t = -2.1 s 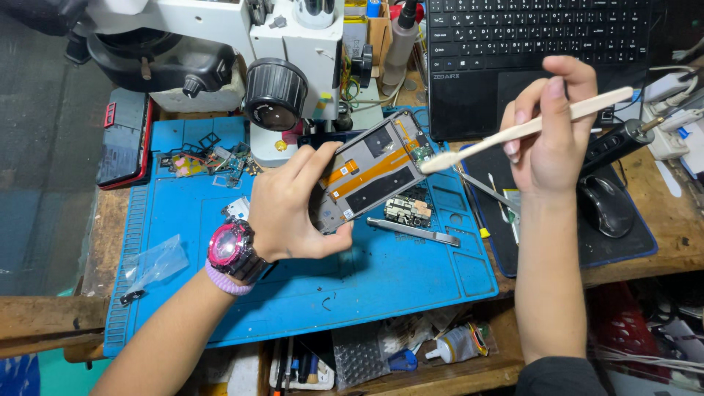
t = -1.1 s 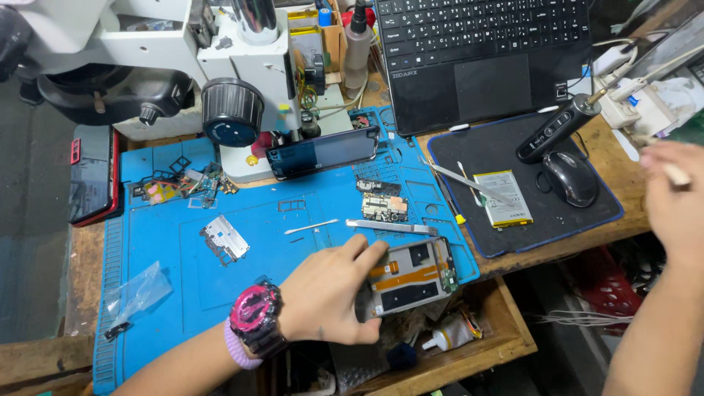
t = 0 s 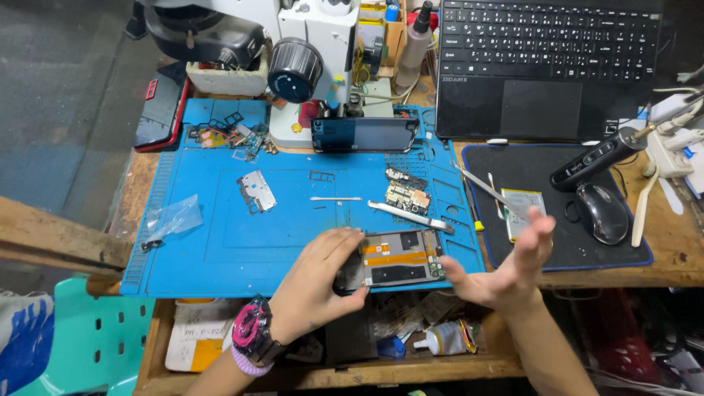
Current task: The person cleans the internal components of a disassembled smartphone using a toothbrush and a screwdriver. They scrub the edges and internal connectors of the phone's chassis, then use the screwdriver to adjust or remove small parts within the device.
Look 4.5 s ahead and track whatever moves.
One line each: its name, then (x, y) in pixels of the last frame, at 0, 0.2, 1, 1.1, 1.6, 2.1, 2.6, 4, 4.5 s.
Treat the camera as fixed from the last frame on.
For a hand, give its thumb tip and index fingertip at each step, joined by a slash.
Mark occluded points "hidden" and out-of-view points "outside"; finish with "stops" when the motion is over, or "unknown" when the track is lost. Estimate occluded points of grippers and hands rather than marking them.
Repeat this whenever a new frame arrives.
open phone chassis with orange flex cable: (391, 260) (393, 260) (385, 250) (385, 248) (381, 247) (381, 248) (381, 248) (381, 252) (384, 253)
small black phone speaker module: (407, 178) (407, 178) (407, 178) (407, 178) (407, 178) (408, 169) (409, 170) (427, 244) (428, 244)
left hand: (365, 291)/(360, 232) (364, 288)/(357, 234) (298, 249)/(283, 207) (320, 232)/(315, 198) (396, 175)/(403, 163) (392, 177)/(395, 164) (396, 174)/(405, 165) (387, 284)/(381, 228) (382, 288)/(377, 235)
right hand: (468, 258)/(495, 224) (543, 268)/(521, 263) (420, 274)/(421, 215) (418, 272)/(418, 218) (415, 276)/(419, 206) (446, 229)/(448, 197) (462, 212)/(467, 190) (434, 269)/(435, 264) (445, 271)/(440, 261)

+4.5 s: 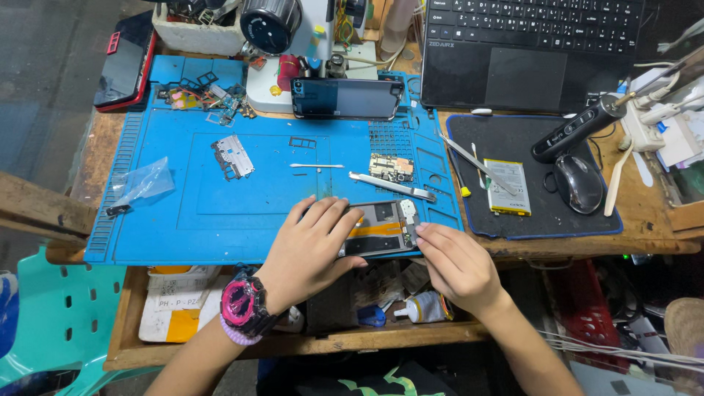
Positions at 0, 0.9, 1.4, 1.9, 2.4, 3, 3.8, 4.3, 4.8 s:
left hand: (363, 264)/(358, 210) (391, 276)/(405, 225) (384, 261)/(404, 224) (386, 258)/(403, 226) (381, 262)/(401, 226) (388, 256)/(411, 227) (383, 257)/(403, 234) (382, 258)/(403, 235) (393, 260)/(389, 197)
right hand: (426, 248)/(422, 237) (430, 252)/(418, 239) (418, 213)/(415, 197) (404, 207)/(407, 200) (413, 142)/(416, 137) (412, 143)/(409, 138) (413, 227)/(402, 194) (405, 233)/(405, 197) (404, 233)/(407, 199)

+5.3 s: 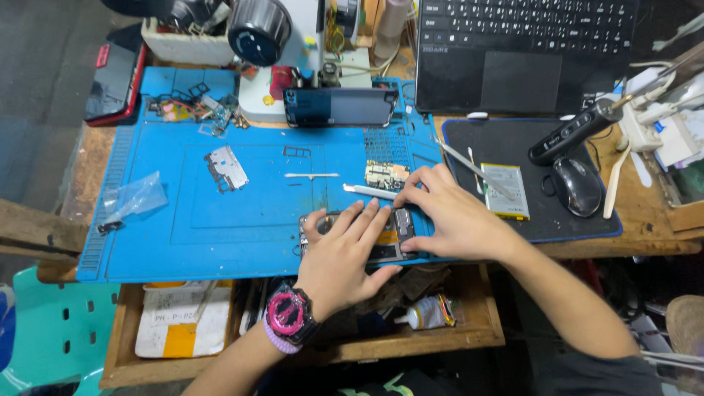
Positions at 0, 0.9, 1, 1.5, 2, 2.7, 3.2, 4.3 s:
left hand: (395, 269)/(382, 210) (395, 267)/(381, 208) (394, 267)/(380, 209) (393, 267)/(379, 210) (393, 267)/(379, 213) (390, 265)/(382, 210) (393, 264)/(404, 226) (391, 262)/(402, 237)
right hand: (406, 253)/(400, 207) (414, 259)/(403, 204) (414, 260)/(406, 203) (412, 248)/(399, 211) (414, 219)/(405, 207) (409, 219)/(401, 207) (410, 221)/(401, 208) (402, 221)/(395, 205)

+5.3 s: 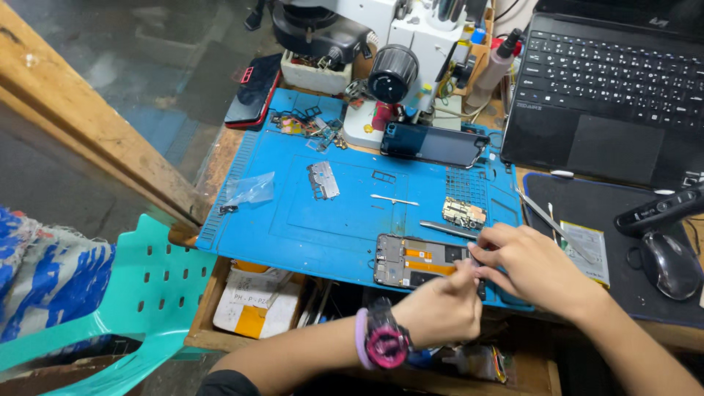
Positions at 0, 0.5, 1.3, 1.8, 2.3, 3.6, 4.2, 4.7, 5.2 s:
open phone chassis with orange flex cable: (429, 266) (437, 268) (433, 271) (437, 270) (443, 265) (447, 261) (433, 246) (454, 241) (458, 252)
small black phone speaker module: (480, 275) (484, 275) (482, 276) (488, 276) (497, 280) (496, 278) (484, 238) (489, 212) (478, 213)
silver utility knife: (456, 232) (456, 232) (470, 242) (474, 228) (474, 228) (474, 228) (474, 228) hidden hidden
left hand: (461, 306)/(457, 286) (465, 311)/(465, 282) (469, 307)/(465, 282) (467, 304)/(477, 280) (473, 307)/(484, 281) (479, 263)/(490, 248) (454, 239)/(456, 228) (455, 221)/(443, 212) (450, 231)/(442, 223)
right hand: (480, 273)/(472, 252) (500, 290)/(474, 254) (488, 280)/(477, 247) (482, 284)/(485, 253) (501, 277)/(498, 263) (502, 276)/(524, 269) (479, 257)/(499, 234) (492, 228)/(512, 208) (476, 226)/(497, 212)

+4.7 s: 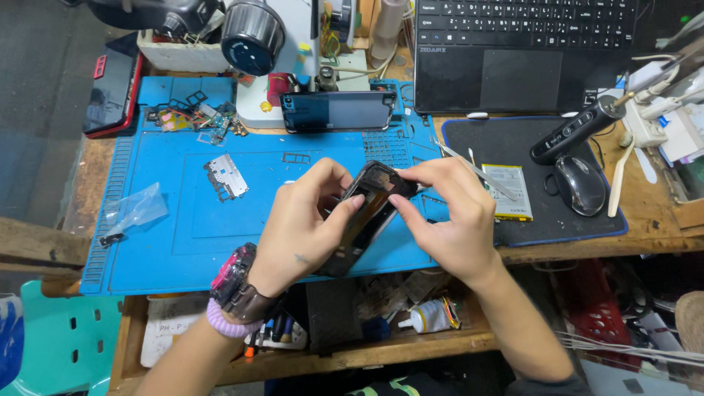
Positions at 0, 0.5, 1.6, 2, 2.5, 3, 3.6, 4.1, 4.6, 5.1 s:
open phone chassis with orange flex cable: (361, 220) (370, 228) (367, 236) stops
small black phone speaker module: (387, 180) (379, 183) (380, 183) (366, 192) stops
left hand: (358, 198)/(344, 190) (360, 206)/(350, 200) (358, 213)/(349, 207) (356, 214)/(349, 208) (357, 213)/(349, 208) (353, 215)/(345, 207) stops
right hand: (396, 195)/(407, 172) (381, 196)/(396, 178) (386, 196)/(388, 181) (374, 205)/(373, 192) (373, 201)/(378, 193) (375, 204)/(369, 189) (378, 208)/(370, 192) (389, 211)/(370, 190) (388, 210)/(369, 192) (383, 213)/(372, 193)

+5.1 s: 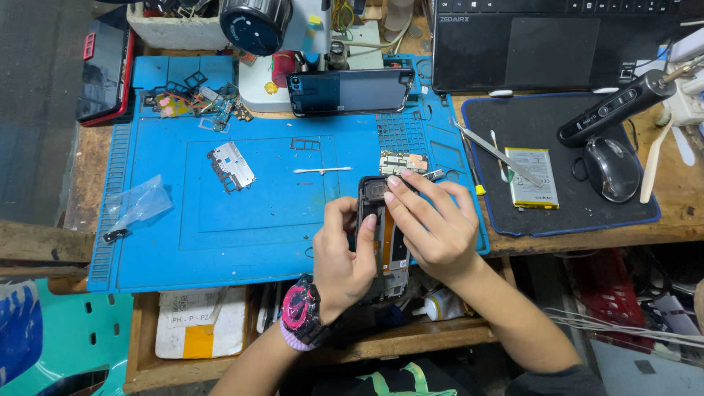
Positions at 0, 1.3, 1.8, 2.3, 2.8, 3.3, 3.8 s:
open phone chassis with orange flex cable: (384, 236) (373, 251) (378, 259) (387, 261) (389, 263) (389, 258) (386, 264)
small black phone speaker module: (383, 189) (373, 214) (380, 218) (387, 221) (389, 216) (397, 219) (394, 219)
left hand: (371, 219)/(362, 204) (358, 217)/(345, 217) (359, 218)/(355, 220) (367, 215)/(367, 225) (370, 215)/(371, 222) stops
right hand: (404, 213)/(392, 191) (391, 214)/(395, 194) (403, 218)/(398, 213) (395, 220)/(390, 208) (394, 214)/(394, 218) (384, 221)/(390, 213) (380, 222)/(386, 216)

